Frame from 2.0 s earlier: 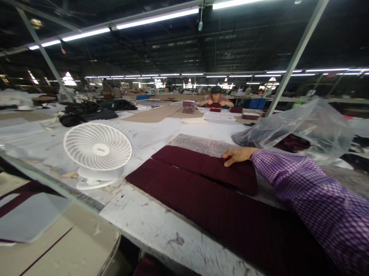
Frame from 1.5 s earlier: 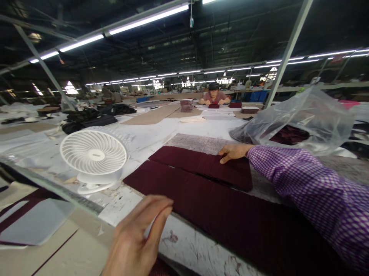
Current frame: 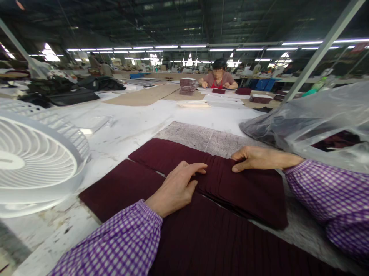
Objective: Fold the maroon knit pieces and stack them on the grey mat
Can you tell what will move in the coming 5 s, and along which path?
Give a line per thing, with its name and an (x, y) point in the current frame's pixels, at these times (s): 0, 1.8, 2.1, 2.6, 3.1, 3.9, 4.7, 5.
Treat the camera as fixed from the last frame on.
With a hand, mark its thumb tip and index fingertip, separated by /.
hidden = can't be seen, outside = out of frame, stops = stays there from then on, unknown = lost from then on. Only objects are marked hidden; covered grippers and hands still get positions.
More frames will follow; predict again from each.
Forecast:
left hand: (194, 182)/(208, 167) (194, 182)/(207, 167) (194, 182)/(207, 165) (194, 181)/(206, 162) (196, 181)/(211, 170) (205, 186)/(218, 180) (204, 186)/(218, 186) (206, 186)/(218, 176)

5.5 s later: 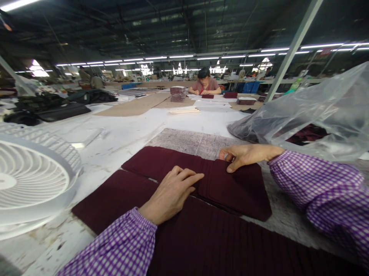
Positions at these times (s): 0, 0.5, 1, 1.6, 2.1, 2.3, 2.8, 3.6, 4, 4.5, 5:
left hand: (195, 187)/(205, 176) (190, 188)/(206, 185) (201, 196)/(210, 190) (200, 196)/(209, 184) (200, 189)/(206, 176) (204, 195)/(211, 182) (206, 203)/(213, 193) (204, 202)/(213, 192) (205, 202)/(213, 192) (205, 204)/(212, 192) (205, 205)/(211, 193)
right hand: (229, 173)/(223, 165) (230, 175)/(220, 165) (230, 176)/(214, 167) (230, 175)/(226, 173) (234, 177)/(225, 177) (232, 177)/(227, 175) (231, 175)/(213, 164) (233, 177)/(215, 167) (232, 178)/(217, 167) (233, 178)/(218, 167) (228, 173)/(228, 172)

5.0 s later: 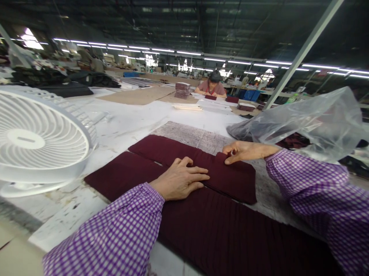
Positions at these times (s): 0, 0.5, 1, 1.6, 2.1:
left hand: (205, 185)/(210, 178) (204, 185)/(211, 171) (209, 190)/(214, 179) (175, 180)/(180, 170) (158, 200)/(160, 178)
right hand: (226, 163)/(226, 163) (223, 164)/(230, 165) (223, 165)/(229, 164) (194, 175)/(187, 161) (174, 167)/(169, 153)

